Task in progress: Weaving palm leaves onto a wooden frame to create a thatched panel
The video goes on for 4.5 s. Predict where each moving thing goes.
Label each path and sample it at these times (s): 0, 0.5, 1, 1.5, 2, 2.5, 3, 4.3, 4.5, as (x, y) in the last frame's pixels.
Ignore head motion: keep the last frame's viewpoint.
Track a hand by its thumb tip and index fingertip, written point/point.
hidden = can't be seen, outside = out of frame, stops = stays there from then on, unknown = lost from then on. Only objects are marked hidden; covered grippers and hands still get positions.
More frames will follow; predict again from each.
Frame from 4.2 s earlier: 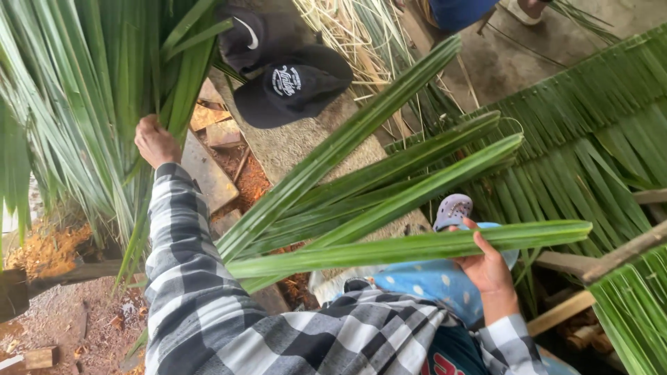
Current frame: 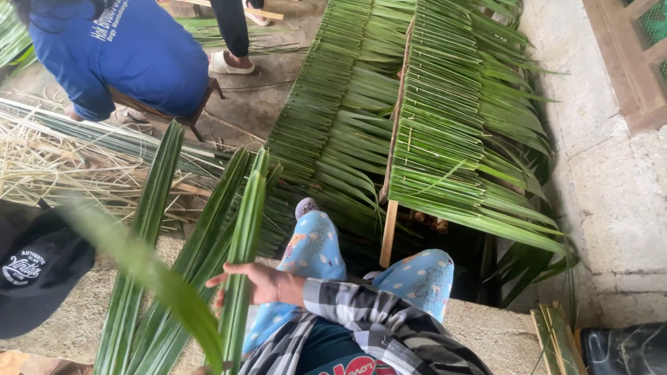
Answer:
long green palm leaf: (240, 266) (237, 264) (306, 253) (298, 272) (296, 267) (304, 257) (302, 250) (303, 254) (296, 258)
long green palm leaf: hidden (284, 222) (265, 270) (263, 270) (279, 245) (294, 245) (295, 243) hidden hidden
right hand: (222, 267)/(209, 285) (284, 187)/(263, 183) (351, 201)/(338, 202) (325, 220)/(324, 223) (308, 228)/(309, 232) (305, 230)/(304, 228) (310, 220)/(310, 217) (294, 238)/(296, 234) (289, 240)/(288, 234)

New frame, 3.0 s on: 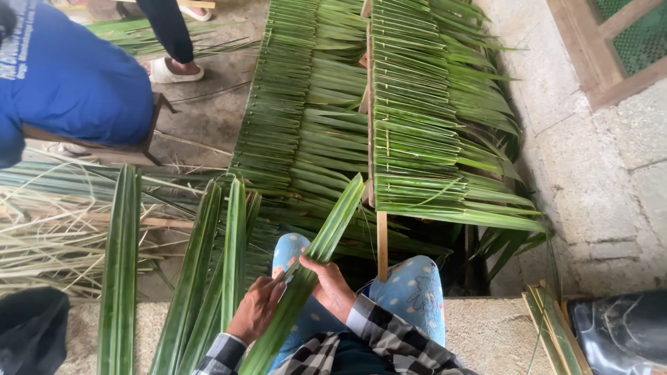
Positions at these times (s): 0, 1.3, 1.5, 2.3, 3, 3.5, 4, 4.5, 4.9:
long green palm leaf: (297, 290) (298, 289) (292, 296) (290, 300) (296, 299) (302, 294) (307, 281) (304, 279) (312, 280)
long green palm leaf: (289, 283) hidden hidden hidden (282, 287) (282, 278) (297, 272) (293, 272) (302, 270)
left hand: (281, 287)/(284, 270) (279, 303)/(272, 284) (276, 303)/(269, 289) (269, 302)/(272, 292) (275, 304)/(264, 287) (279, 303)/(263, 284) (289, 304)/(280, 283) (282, 303)/(276, 280) (279, 310)/(276, 284)
right hand: (300, 257)/(299, 252) (287, 278)/(287, 271) (282, 283)/(280, 274) (281, 285)/(279, 283) (288, 281)/(285, 279) (295, 273)/(293, 277) (303, 266)/(296, 267) (308, 265)/(329, 280) (320, 262)/(301, 258)

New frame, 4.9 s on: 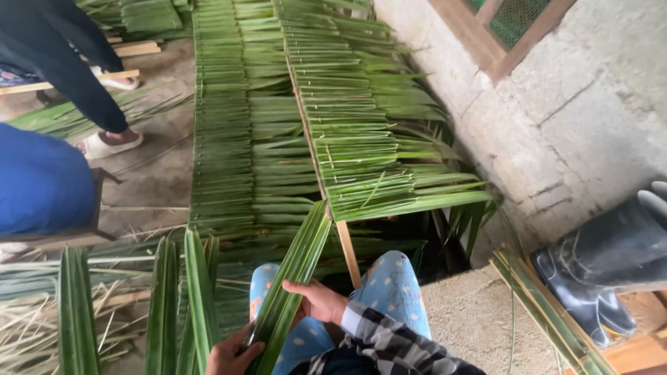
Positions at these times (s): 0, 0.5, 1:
left hand: (261, 345)/(252, 320) (264, 342)/(257, 317) (273, 333)/(264, 309)
right hand: (285, 283)/(267, 285) (282, 284)/(279, 288) (285, 284)/(282, 287)

